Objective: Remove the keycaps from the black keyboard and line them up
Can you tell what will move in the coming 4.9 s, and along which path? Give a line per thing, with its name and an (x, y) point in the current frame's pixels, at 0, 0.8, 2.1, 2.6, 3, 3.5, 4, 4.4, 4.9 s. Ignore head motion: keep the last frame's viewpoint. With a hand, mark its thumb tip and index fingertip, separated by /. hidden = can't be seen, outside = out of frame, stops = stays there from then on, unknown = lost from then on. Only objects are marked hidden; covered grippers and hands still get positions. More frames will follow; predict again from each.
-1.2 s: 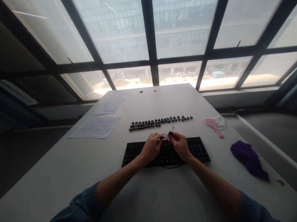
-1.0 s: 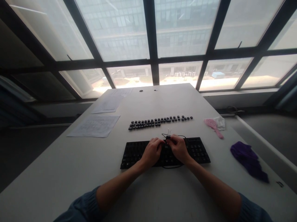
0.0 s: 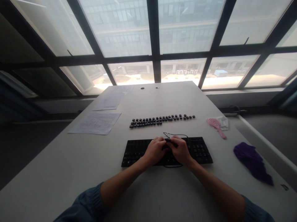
wire keycap puller: (168, 140) (168, 140) (172, 134) (172, 134) (172, 135) (178, 131) (175, 137) (172, 139) (172, 140)
black keycap: hidden hidden (162, 129) (164, 121) stops
left hand: (167, 149)/(167, 148) (168, 146)/(167, 147) (164, 132)/(164, 130) (166, 123)/(165, 121) (165, 123)/(165, 121) (165, 126)/(166, 125) (168, 143)/(171, 141) (171, 147)/(171, 146) (172, 148)/(173, 148)
right hand: (168, 142)/(167, 146) (168, 142)/(167, 145) (171, 137)/(172, 142) (171, 137)/(172, 142) (171, 137)/(172, 142) (176, 133)/(176, 138) (174, 140)/(173, 144) (172, 142)/(173, 147) (173, 143)/(172, 147)

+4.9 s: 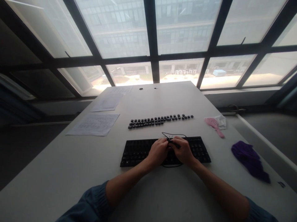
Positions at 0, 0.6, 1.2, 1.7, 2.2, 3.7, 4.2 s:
wire keycap puller: (170, 140) (171, 140) (175, 135) (176, 134) (176, 133) (186, 133) (185, 133)
black keycap: hidden hidden (171, 141) (171, 137) (167, 120) stops
left hand: (170, 148)/(171, 147) (170, 147)/(170, 148) (171, 147)/(172, 143) (170, 137)/(169, 135) (167, 122)/(166, 121) (176, 148)/(177, 147) (175, 147)/(177, 147)
right hand: (171, 143)/(170, 147) (171, 143)/(169, 147) (174, 137)/(174, 141) (175, 136)/(175, 140) (175, 136)/(175, 141) (184, 134)/(183, 139) (183, 135)/(183, 140)

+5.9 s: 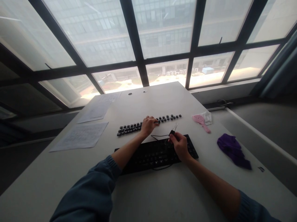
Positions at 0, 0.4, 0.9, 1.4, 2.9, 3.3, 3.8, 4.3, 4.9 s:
wire keycap puller: (172, 133) (179, 130) (171, 139) (169, 139) (170, 139) (172, 136) (175, 133) stops
black keycap: hidden hidden hidden hidden hidden (169, 142) (173, 144) (162, 121) (162, 122)
left hand: (158, 124)/(159, 122) (168, 142)/(168, 139) (170, 151)/(169, 145) (169, 151)/(170, 145) (169, 147)/(170, 147) (169, 148)/(170, 142) (172, 148)/(173, 145) (163, 123)/(163, 122) (163, 123)/(163, 122)
right hand: (170, 134)/(171, 139) (177, 130)/(176, 133) (171, 140)/(172, 145) (169, 141)/(170, 145) (170, 142)/(170, 146) (171, 138)/(172, 142) (173, 135)/(174, 140) stops

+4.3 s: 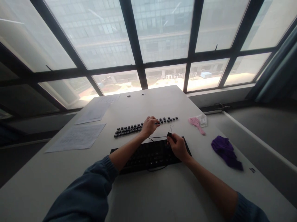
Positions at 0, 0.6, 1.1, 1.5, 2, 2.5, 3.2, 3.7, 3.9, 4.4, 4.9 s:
wire keycap puller: (169, 134) (169, 135) (171, 134) (171, 134) (170, 138) (171, 137) (169, 139) stops
left hand: (159, 125)/(159, 124) (159, 125)/(159, 124) (161, 125)/(161, 125) (168, 144)/(168, 144) (163, 144)/(167, 145) (163, 146)/(167, 146) (163, 146)/(167, 146) (162, 147)/(167, 147) (165, 149)/(166, 149) (168, 149)/(168, 149) (169, 149)/(170, 148)
right hand: (168, 137)/(168, 141) (168, 138)/(168, 141) (169, 136)/(169, 140) (169, 136)/(170, 141) (169, 141)/(170, 145) (170, 140)/(171, 145) (169, 142)/(170, 147) stops

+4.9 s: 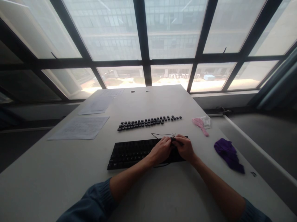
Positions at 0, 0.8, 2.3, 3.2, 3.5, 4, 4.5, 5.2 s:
wire keycap puller: (174, 139) (177, 134) (179, 132) (175, 136) (174, 137) (174, 139) stops
black keycap: hidden (173, 140) (166, 121) stops
left hand: (172, 146)/(174, 146) (172, 146)/(175, 143) (167, 119)/(166, 119) (168, 143)/(173, 143) (169, 144)/(173, 144) (171, 147)/(172, 147) (173, 147)/(174, 146) (173, 145)/(174, 146)
right hand: (173, 141)/(173, 145) (176, 136)/(177, 141) (178, 134)/(178, 138) (176, 139)/(177, 144) (175, 140)/(176, 144) (174, 141)/(174, 145) (174, 141)/(173, 144) (174, 142)/(172, 144)

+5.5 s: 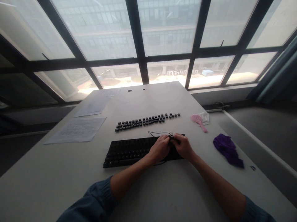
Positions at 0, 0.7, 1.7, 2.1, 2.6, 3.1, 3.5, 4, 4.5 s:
wire keycap puller: (172, 138) (175, 138) (178, 131) (178, 131) (177, 131) (185, 128) (178, 134) (177, 136) (176, 137)
black keycap: hidden hidden (172, 137) (165, 118) (168, 119) stops
left hand: (170, 144)/(173, 144) (173, 143)/(172, 144) (171, 139)/(171, 137) (166, 119)/(166, 119) (168, 119)/(168, 119) (167, 120)/(168, 119) (172, 138)/(176, 139) (172, 139)/(175, 140) (172, 139)/(174, 142)
right hand: (172, 140)/(172, 143) (174, 140)/(173, 142) (176, 133)/(177, 137) (176, 133)/(176, 137) (176, 134)/(176, 137) (183, 129)/(181, 133) (178, 136)/(177, 139) (177, 138)/(177, 142) (177, 140)/(175, 142)

